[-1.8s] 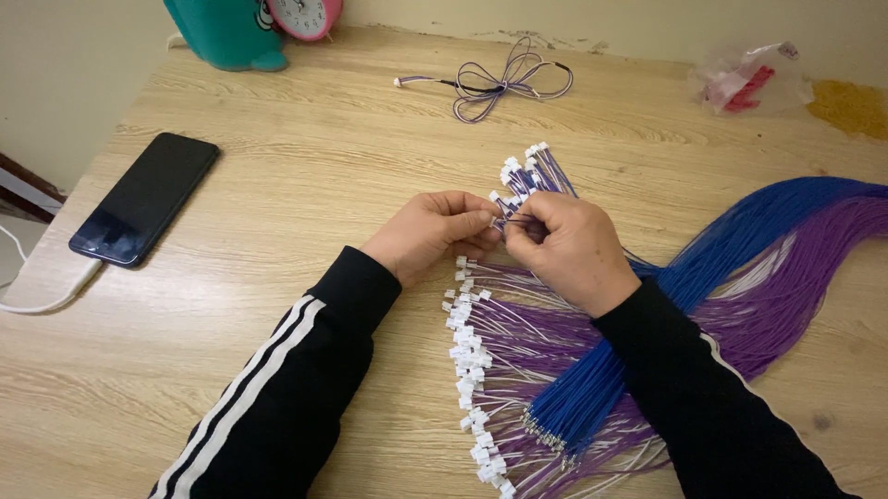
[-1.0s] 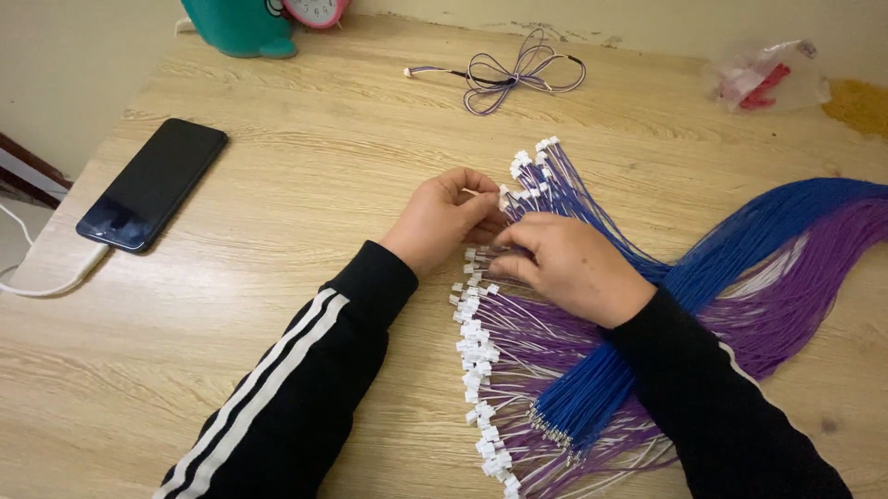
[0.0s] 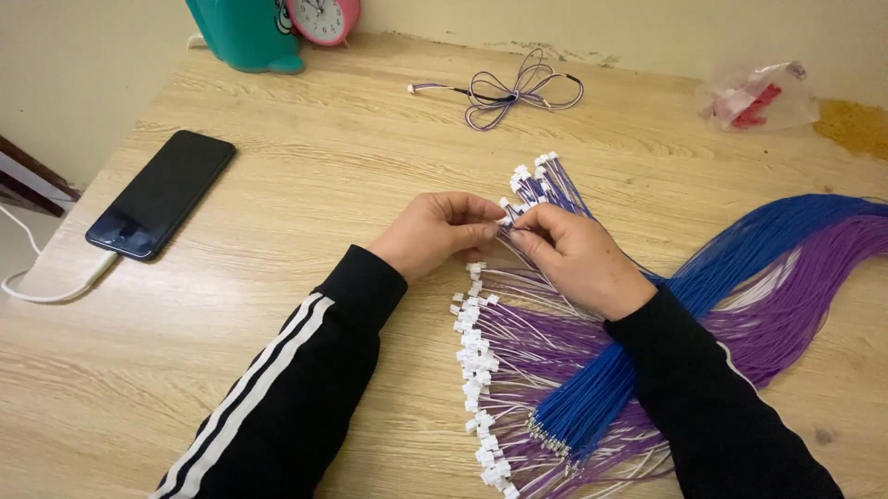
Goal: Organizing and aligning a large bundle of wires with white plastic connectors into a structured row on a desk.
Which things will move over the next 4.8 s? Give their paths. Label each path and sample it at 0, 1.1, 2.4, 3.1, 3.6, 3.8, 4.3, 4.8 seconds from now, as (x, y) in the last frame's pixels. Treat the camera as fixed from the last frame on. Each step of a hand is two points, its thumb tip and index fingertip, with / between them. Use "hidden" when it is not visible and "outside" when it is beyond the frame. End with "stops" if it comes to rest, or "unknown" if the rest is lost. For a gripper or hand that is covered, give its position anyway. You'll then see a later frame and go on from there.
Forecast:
left hand: (496, 235)/(500, 216) (492, 232)/(499, 217) (496, 225)/(500, 211) (492, 208)/(499, 216) (493, 235)/(506, 223) stops

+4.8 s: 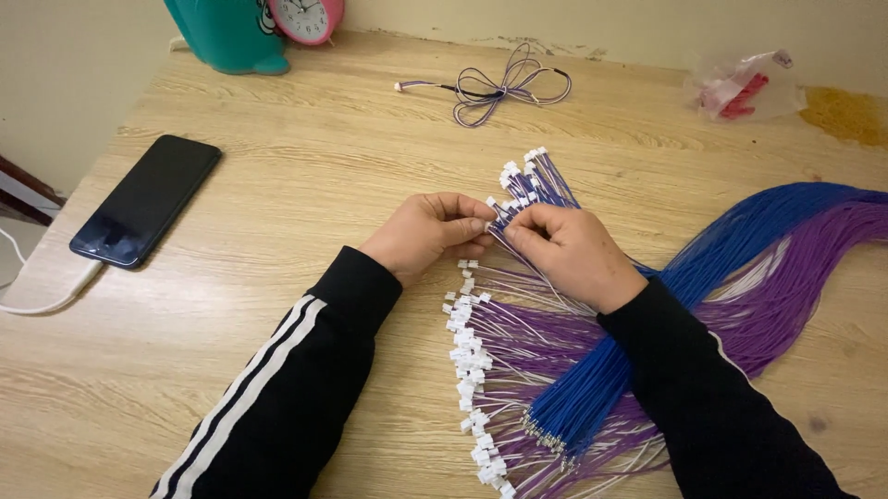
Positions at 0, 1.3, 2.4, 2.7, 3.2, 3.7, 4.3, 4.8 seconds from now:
small bunch of blue wires: hidden hidden (580, 387) (546, 268) (532, 255) (514, 236) (529, 225) (537, 231)
left hand: (485, 226)/(491, 214) (486, 215)/(493, 213) (486, 240)/(496, 232) (478, 244)/(493, 238) (484, 239)/(497, 229) (495, 240)/(496, 232) (496, 241)/(499, 237) (487, 241)/(497, 230)
right hand: (515, 234)/(508, 239) (504, 273)/(521, 267) (563, 390)/(577, 376) (565, 278)/(552, 286) (536, 272)/(531, 286) (510, 252)/(512, 254) (520, 226)/(525, 237) (522, 237)/(526, 245)

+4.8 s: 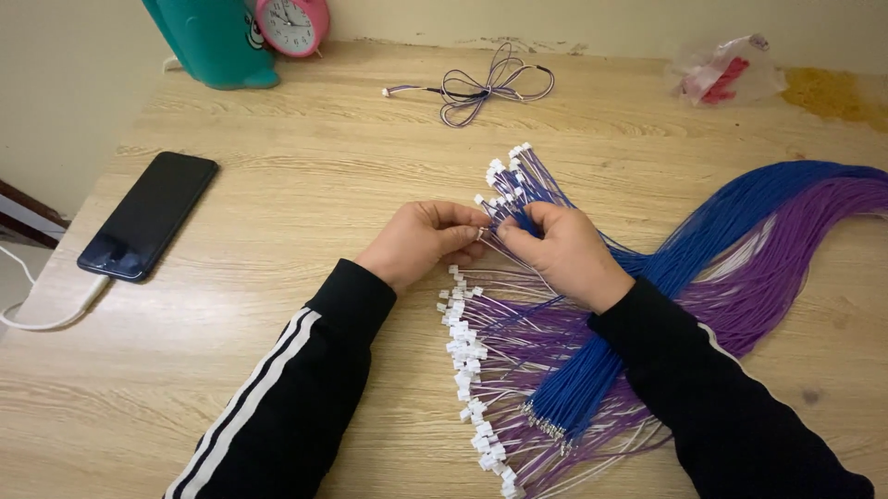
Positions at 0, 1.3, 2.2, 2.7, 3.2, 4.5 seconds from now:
small bunch of blue wires: (524, 222) (516, 229) (493, 255) (509, 244) (513, 223) (515, 225)
purple and white wire with white connector: hidden hidden (469, 270) (481, 244) stops
right hand: (510, 228)/(515, 236) (502, 233)/(509, 233) (487, 273)/(486, 258) (488, 254)/(503, 242) (501, 227)/(501, 231) (505, 236)/(505, 239)

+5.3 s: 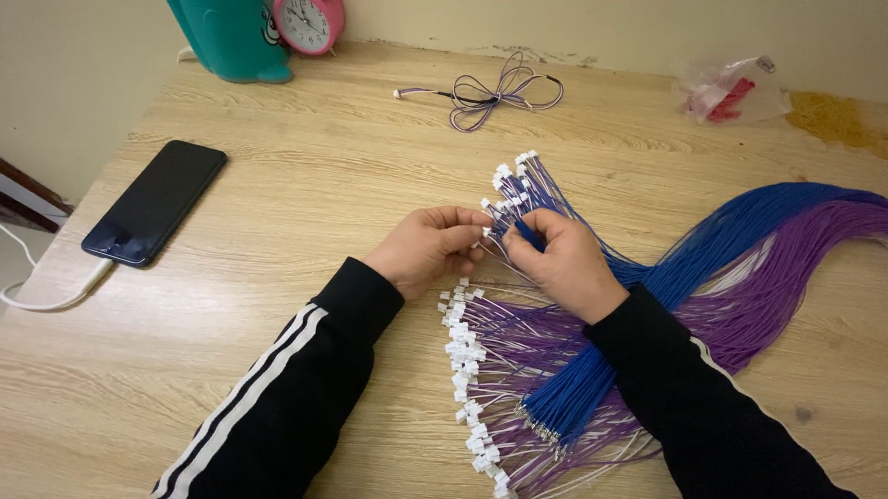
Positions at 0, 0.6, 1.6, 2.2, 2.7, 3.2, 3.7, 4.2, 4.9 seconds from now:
left hand: (482, 234)/(490, 224) (477, 237)/(487, 224) (485, 239)/(493, 230) (491, 231)/(490, 220) (500, 234)/(501, 230) (495, 230)/(499, 229) (492, 240)/(499, 230) (486, 225)/(488, 227) (492, 220)/(489, 228)

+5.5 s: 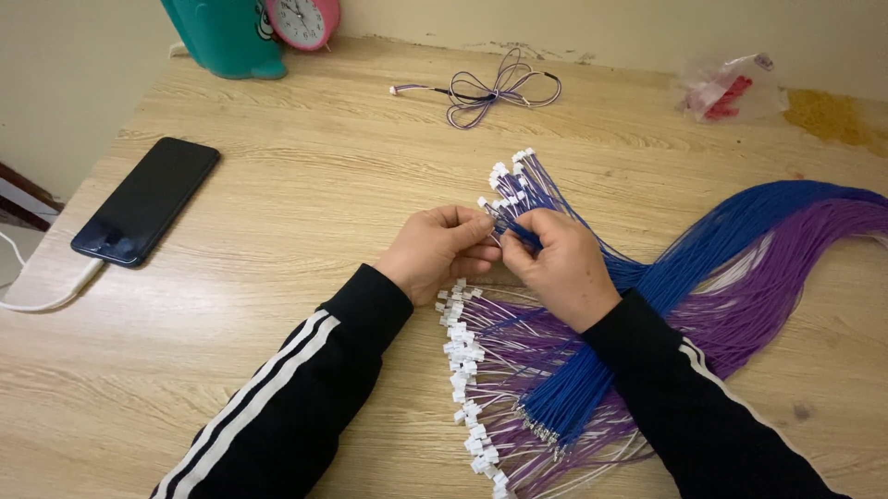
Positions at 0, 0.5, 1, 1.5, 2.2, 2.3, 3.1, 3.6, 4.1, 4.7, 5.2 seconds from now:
small bunch of blue wires: (522, 233) (520, 231) (520, 232) (524, 227) (500, 268) (508, 262) (508, 230) (523, 225) (528, 227) (531, 228) (525, 233)
purple and white wire with white connector: hidden hidden hidden hidden (472, 277) (475, 262) (498, 246) stops
left hand: (493, 221)/(490, 227) (488, 217)/(488, 224) (492, 220)/(489, 217) (490, 213)/(482, 204) (469, 232)/(486, 222) (472, 230)/(486, 222) (492, 237)/(492, 233) (491, 236)/(496, 229) stops
right hand: (507, 236)/(514, 239) (505, 234)/(513, 240) (508, 231)/(514, 237) (507, 229)/(509, 228) (496, 283)/(501, 276) (496, 277)/(504, 263) (510, 244)/(506, 244) (510, 236)/(511, 236) (514, 238)/(516, 240) (512, 238)/(514, 237) (503, 241)/(508, 238)

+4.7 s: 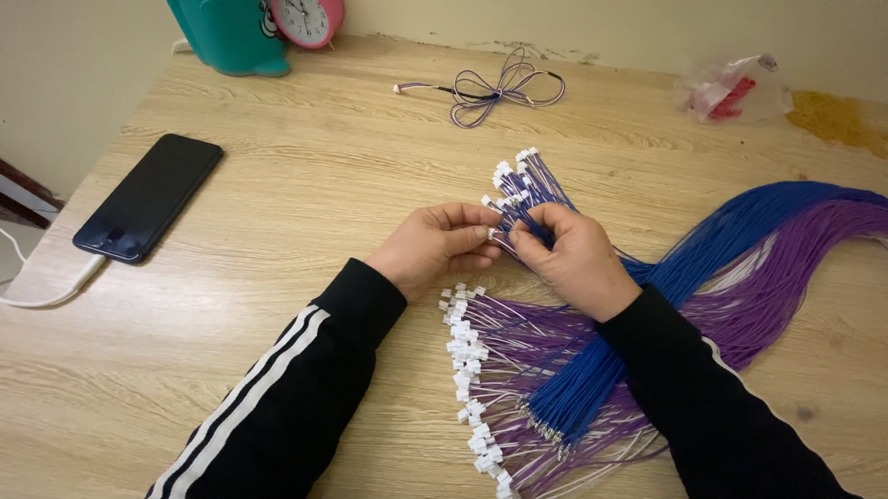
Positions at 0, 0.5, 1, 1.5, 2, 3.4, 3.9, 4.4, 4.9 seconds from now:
small bunch of blue wires: (534, 227) (528, 232) (514, 270) (520, 263) (515, 234) (515, 227) (523, 228) stops
purple and white wire with white connector: hidden hidden hidden (498, 267) (497, 241) (504, 248) (504, 250) (500, 239) (502, 239)
left hand: (486, 234)/(496, 220) (491, 236)/(499, 225) (496, 222)/(499, 215) (487, 247)/(499, 244) (481, 236)/(486, 222) (495, 238)/(494, 232) (492, 236)/(493, 232) (486, 232)/(493, 214) (490, 235)/(496, 213)
right hand: (514, 237)/(517, 236) (506, 240)/(510, 237) (508, 277)/(496, 276) (509, 277)/(510, 274) (514, 240)/(509, 253) (511, 236)/(512, 242) (507, 242)/(512, 234) (515, 236)/(515, 239) (511, 240)/(516, 245)

